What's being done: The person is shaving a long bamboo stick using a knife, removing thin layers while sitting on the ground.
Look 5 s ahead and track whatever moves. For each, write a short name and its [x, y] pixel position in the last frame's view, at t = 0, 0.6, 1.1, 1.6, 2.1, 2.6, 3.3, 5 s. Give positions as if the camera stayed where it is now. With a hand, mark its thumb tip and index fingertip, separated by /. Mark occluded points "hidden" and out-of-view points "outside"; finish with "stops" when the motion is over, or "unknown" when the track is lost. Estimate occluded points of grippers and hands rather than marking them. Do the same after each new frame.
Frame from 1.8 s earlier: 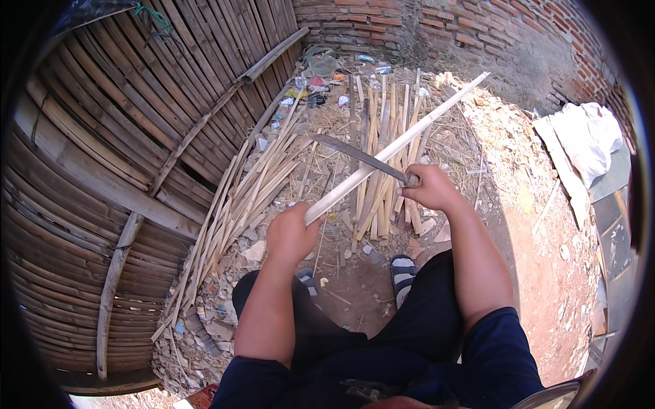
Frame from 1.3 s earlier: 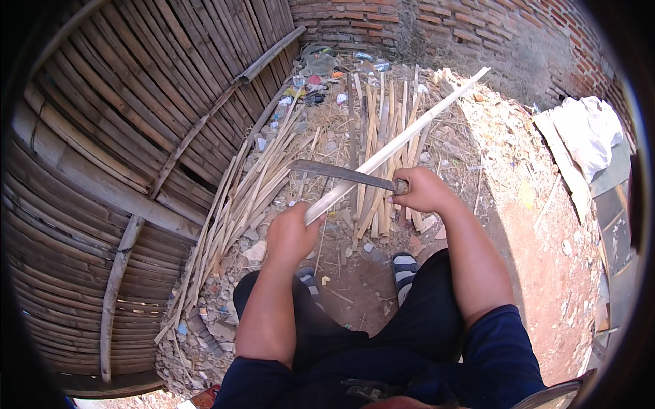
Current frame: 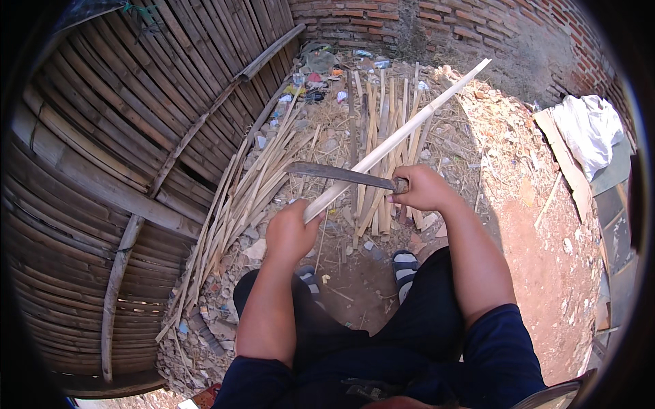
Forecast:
long pale bamboo stick: [394, 140] [393, 142] [394, 136] [393, 137] [394, 139] [394, 139] [393, 140] [393, 155]
long dark-bladed knife: [349, 176] [341, 188] [362, 158] [377, 145] [341, 188] [354, 164] [367, 155] [354, 175]
right hand: [391, 200]/[396, 182] [387, 208]/[391, 190] [398, 191]/[405, 176] [406, 182]/[414, 169] [385, 207]/[389, 190] [394, 196]/[400, 179] [400, 189]/[407, 174] [393, 202]/[401, 189]

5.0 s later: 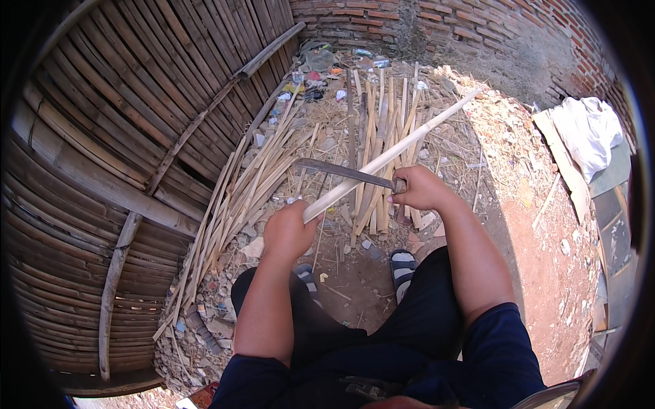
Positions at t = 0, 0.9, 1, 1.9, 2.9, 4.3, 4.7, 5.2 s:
long pale bamboo stick: [391, 154] [393, 159] [393, 160] [396, 161] hidden [392, 139] stops
long dark-bladed knife: [352, 174] [350, 178] [351, 178] [352, 176] [361, 157] [350, 169] [360, 160] [357, 164]
right hand: [391, 201]/[399, 188] [389, 206]/[395, 189] [389, 206]/[394, 189] [391, 204]/[395, 188] [398, 189]/[406, 176] [391, 197]/[396, 181] [398, 192]/[404, 177] [396, 195]/[401, 179]

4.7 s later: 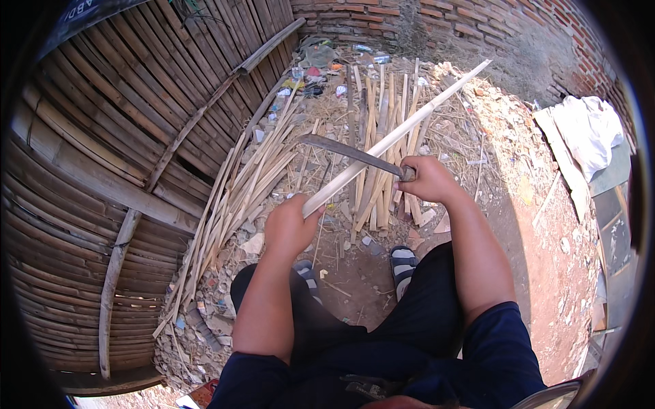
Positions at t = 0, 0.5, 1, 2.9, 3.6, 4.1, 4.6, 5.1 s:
long pale bamboo stick: [394, 136] [394, 137] hidden [396, 166] [396, 168] [396, 170] [395, 170] [395, 161]
long dark-bladed knife: [360, 155] [357, 160] [355, 161] hidden [345, 185] [344, 187] [345, 186] [355, 171]

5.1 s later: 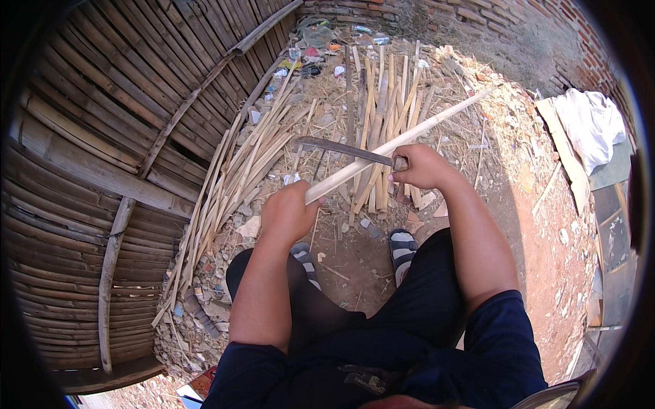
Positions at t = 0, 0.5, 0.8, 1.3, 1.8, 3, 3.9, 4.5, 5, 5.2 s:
long pale bamboo stick: [396, 142] [400, 137] [395, 143] [397, 140] [395, 141] [395, 150] [394, 156] [394, 152] [399, 148] [399, 145]
long dark-bladed knife: [354, 151] [352, 150] [342, 164] [345, 160] [344, 162] [341, 169] [340, 174] [341, 170] [355, 162] [349, 165]
right hand: [392, 182]/[394, 163] [390, 180]/[394, 162] [385, 186]/[389, 167] [386, 184]/[390, 165] [383, 185]/[387, 167] [382, 192]/[384, 169] [381, 195]/[383, 174] [381, 192]/[384, 170] [399, 186]/[405, 170] [395, 189]/[400, 172]

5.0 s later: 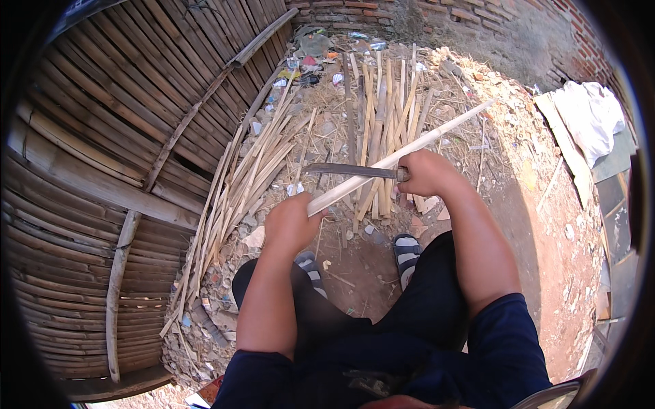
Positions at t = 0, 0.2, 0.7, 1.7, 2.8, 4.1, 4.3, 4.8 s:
long pale bamboo stick: [399, 154] [399, 152] [401, 136] [398, 137] [399, 129] stops
long dark-bladed knife: [356, 171] [351, 174] [356, 157] [345, 169] [357, 154] [353, 160] [353, 159] [351, 165]

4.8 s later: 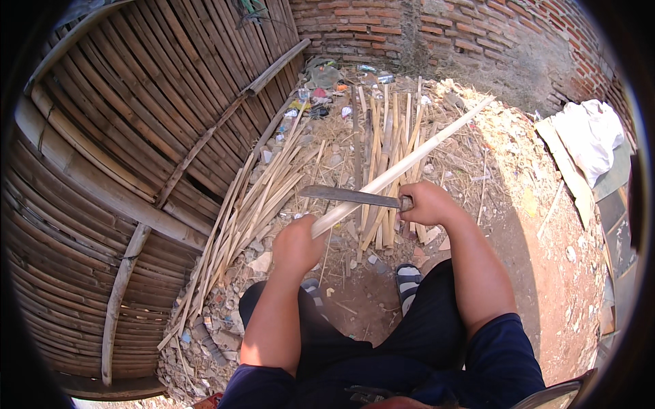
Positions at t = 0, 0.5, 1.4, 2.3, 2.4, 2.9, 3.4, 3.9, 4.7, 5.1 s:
long pale bamboo stick: [401, 166] [401, 167] [400, 172] [400, 186] [400, 187] [401, 190] [400, 193] [402, 183] stops
long dark-bladed knife: [357, 196] [358, 194] [356, 199] [350, 208] [350, 209] [349, 212] [348, 214] [349, 213] [366, 191] [354, 205]
right hand: [401, 219]/[404, 203] [402, 219]/[404, 203] [399, 222]/[403, 205] [394, 228]/[397, 211] [394, 229]/[396, 211] [391, 230]/[393, 211] [392, 230]/[394, 213] [396, 229]/[398, 213] [403, 217]/[406, 202] [396, 226]/[399, 210]

